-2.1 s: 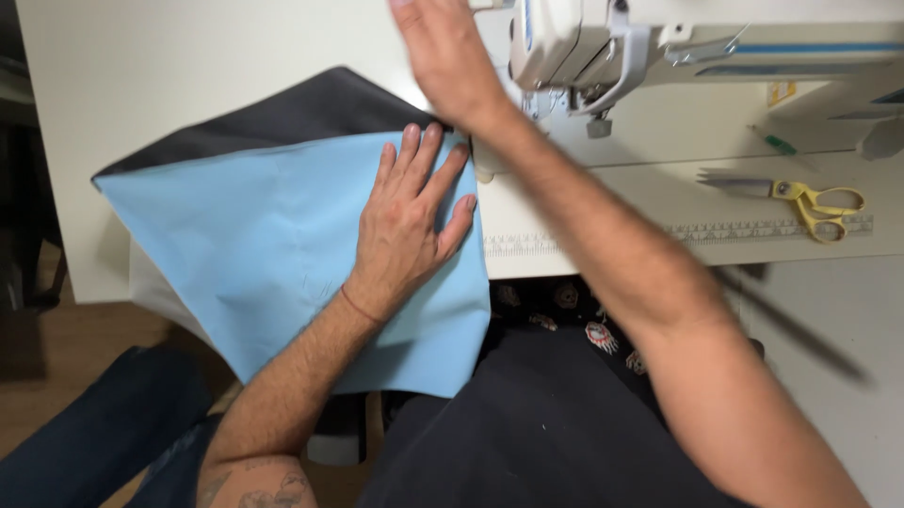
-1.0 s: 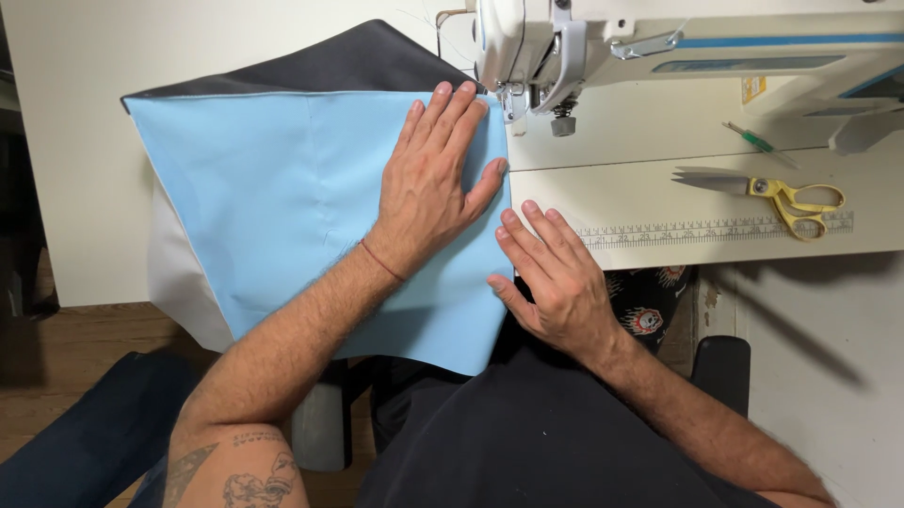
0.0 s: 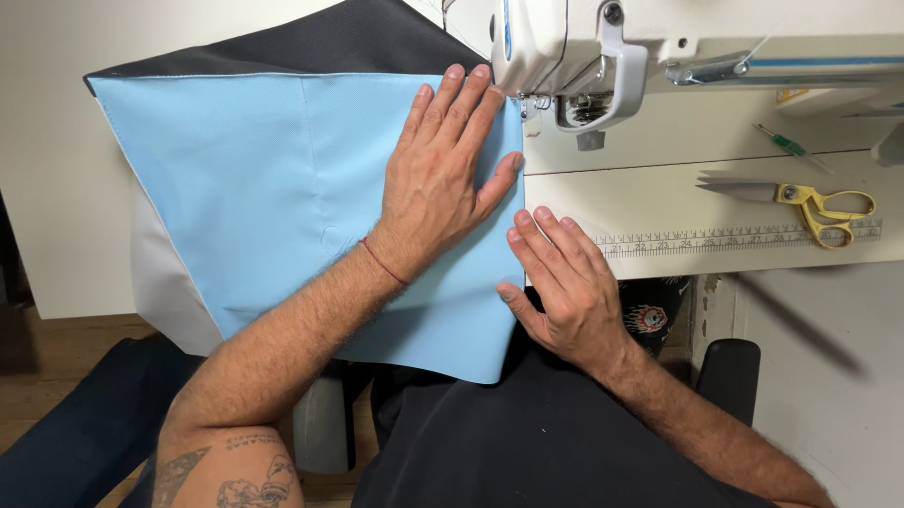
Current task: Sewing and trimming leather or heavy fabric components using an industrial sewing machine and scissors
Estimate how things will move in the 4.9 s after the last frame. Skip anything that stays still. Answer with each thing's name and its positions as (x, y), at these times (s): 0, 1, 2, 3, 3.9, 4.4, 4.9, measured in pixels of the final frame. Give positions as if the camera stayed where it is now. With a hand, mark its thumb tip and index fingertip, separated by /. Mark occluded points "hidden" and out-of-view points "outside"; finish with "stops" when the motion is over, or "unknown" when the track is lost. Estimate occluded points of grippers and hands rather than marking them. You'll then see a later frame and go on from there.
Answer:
light blue, black and grey leather piece: (318, 198) (325, 219) (327, 213) (325, 211) (326, 214) (325, 216) (320, 222)
left hand: (518, 152)/(500, 91) (518, 160)/(495, 80) (517, 156)/(494, 72) stops
right hand: (497, 282)/(512, 232) (511, 301)/(520, 254) (805, 217)/(866, 152) (817, 219)/(865, 155) (812, 194)/(808, 159) (545, 317)/(569, 248) (497, 336)/(509, 264)

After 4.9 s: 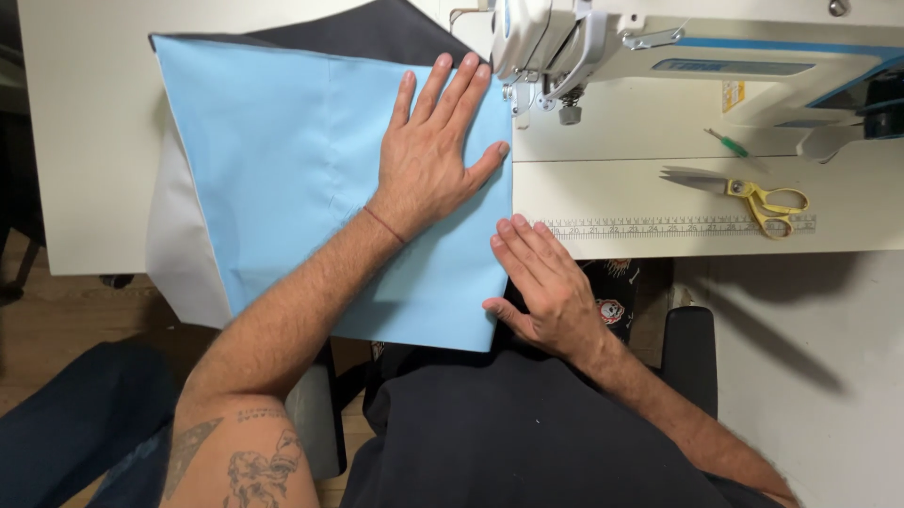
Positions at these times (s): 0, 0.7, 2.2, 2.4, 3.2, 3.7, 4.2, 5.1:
light blue, black and grey leather piece: (333, 181) (332, 175) (333, 147) (333, 143) (345, 159) (352, 180) (345, 172) (346, 141)
left hand: (504, 144)/(485, 71) (502, 136)/(483, 63) (508, 140)/(479, 32) (508, 135)/(479, 26) (485, 237)/(475, 183) (467, 326)/(475, 313) (439, 283)/(424, 278) (481, 243)/(463, 216)
right hand: (482, 304)/(495, 240) (485, 299)/(494, 233) (492, 280)/(498, 216) (490, 280)/(498, 215) (530, 274)/(524, 275) (502, 266)/(503, 288) (504, 265)/(496, 293) (503, 267)/(490, 279)

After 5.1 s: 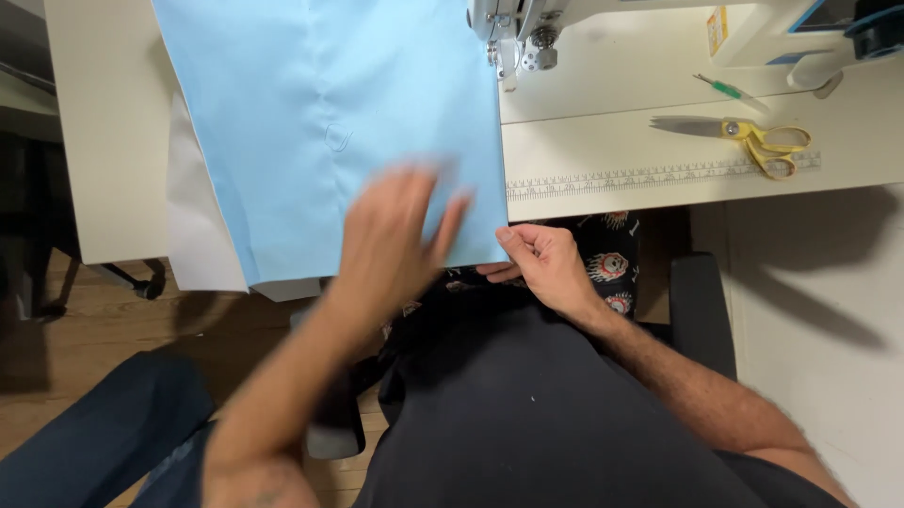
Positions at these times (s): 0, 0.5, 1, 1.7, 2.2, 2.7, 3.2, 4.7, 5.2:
light blue, black and grey leather piece: (335, 116) (330, 126) (331, 114) (330, 88) (330, 86) (323, 79) (324, 72) (319, 65) (317, 56)
left hand: (468, 202)/(449, 177) (499, 108)/(465, 25) (502, 98)/(465, 12) (509, 105)/outside (509, 100)/outside (507, 88)/outside (494, 136)/(453, 59) (470, 138)/(434, 54) (470, 126)/(433, 42)
right hand: (497, 232)/(487, 248) (494, 234)/(494, 264) (498, 228)/(484, 252) (499, 219)/(488, 248) (493, 214)/(504, 207) (478, 220)/(492, 193) (470, 221)/(492, 182) (450, 202)/(491, 142) (449, 191)/(489, 130)

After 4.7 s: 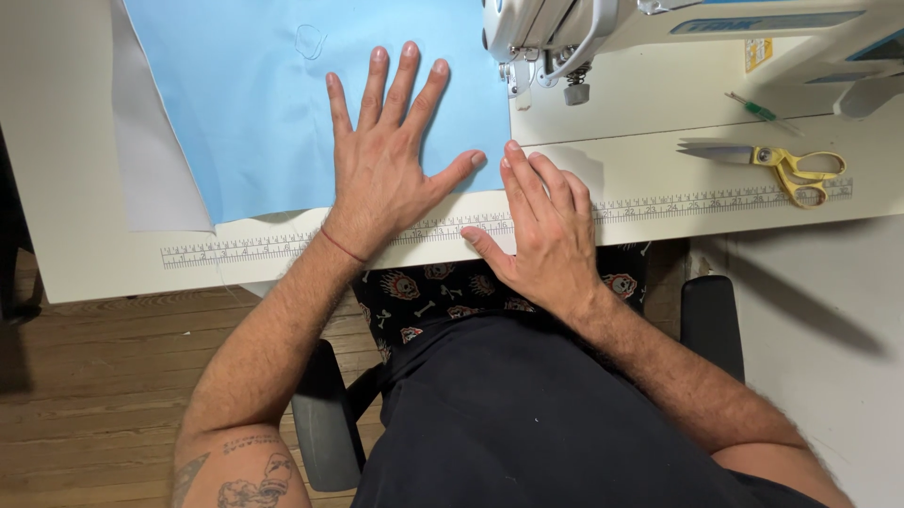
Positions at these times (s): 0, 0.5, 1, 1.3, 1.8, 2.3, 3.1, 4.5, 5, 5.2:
light blue, black and grey leather piece: (311, 78) (307, 67) (305, 63) (302, 61) (308, 71) (302, 63) (303, 63) (294, 58) (293, 47) (293, 46)
left hand: (482, 155)/(442, 60) (482, 141)/(441, 46) (482, 129)/(439, 32) (494, 166)/(480, 110) (501, 155)/(486, 144) (464, 148)/(479, 118) (483, 113)/(480, 81) (511, 103)/(492, 8) (480, 122)/(474, 21) (480, 117)/(471, 17)
right hand: (462, 230)/(506, 161) (460, 218)/(505, 148) (461, 201)/(505, 135) (546, 142)/(547, 115) (507, 122)/(503, 111) (508, 129)/(501, 117) (473, 175)/(506, 128) (454, 183)/(516, 114) (449, 178)/(517, 102) (449, 176)/(516, 98)

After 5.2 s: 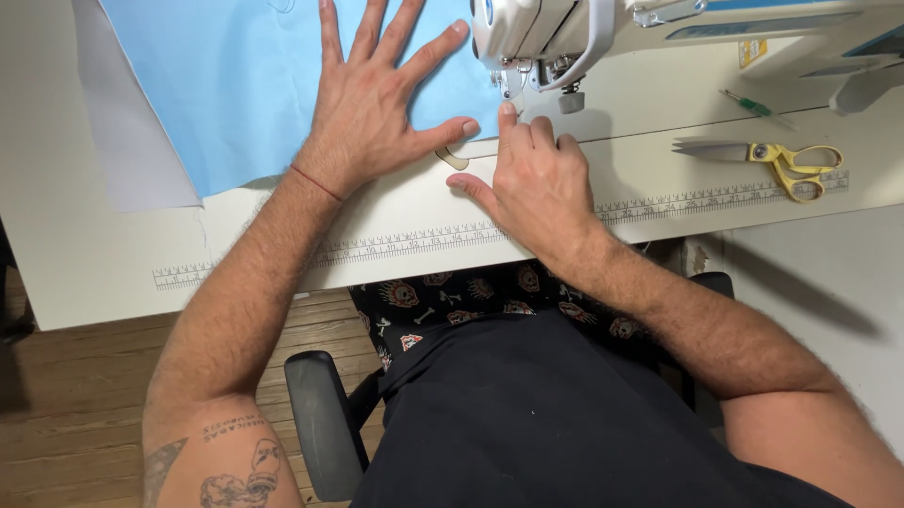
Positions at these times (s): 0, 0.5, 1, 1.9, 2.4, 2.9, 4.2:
light blue, black and grey leather piece: (282, 59) (277, 56) (275, 45) (284, 31) (282, 20) (284, 20) (279, 0)
left hand: (477, 124)/(465, 23) (476, 112)/(465, 11) (475, 101)/outside (476, 81)/outside (476, 69)/outside (473, 55)/outside (475, 58)/outside
right hand: (447, 183)/(513, 102) (444, 175)/(514, 94) (694, 144)/(745, 77) (779, 150)/(861, 94) (780, 162)/(863, 95) (780, 161)/(856, 96) (808, 163)/(847, 137)

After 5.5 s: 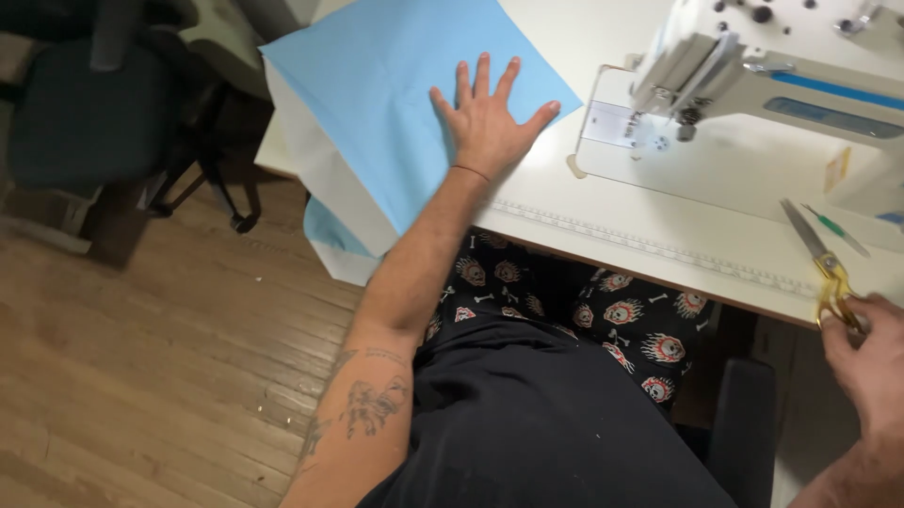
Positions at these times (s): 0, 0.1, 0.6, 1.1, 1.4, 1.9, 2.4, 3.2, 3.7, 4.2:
light blue, black and grey leather piece: (417, 102) (414, 102) (409, 112) (421, 90) (434, 66) (431, 63) (451, 82) (438, 85) stops
gold-handled scissors: (828, 264) (826, 264) (619, 241) (582, 156) (576, 139) (569, 143) (554, 120) (509, 122) (509, 129) (547, 138)
left hand: (557, 103)/(515, 57) (553, 102)/(509, 58) (467, 23)/outside outside outside outside (437, 13)/(438, 3) (424, 81)/(416, 47) (227, 67)/(235, 85) (407, 274)/(407, 269)
right hand: (832, 315)/(844, 303) (831, 316)/(841, 299) (639, 251)/(609, 298) (606, 142)/(569, 195) (596, 125)/(566, 176) (566, 143)/(551, 192) (533, 169)/(533, 173) (489, 160)/(495, 151) (491, 162)/(492, 142) (547, 201)/(532, 183)

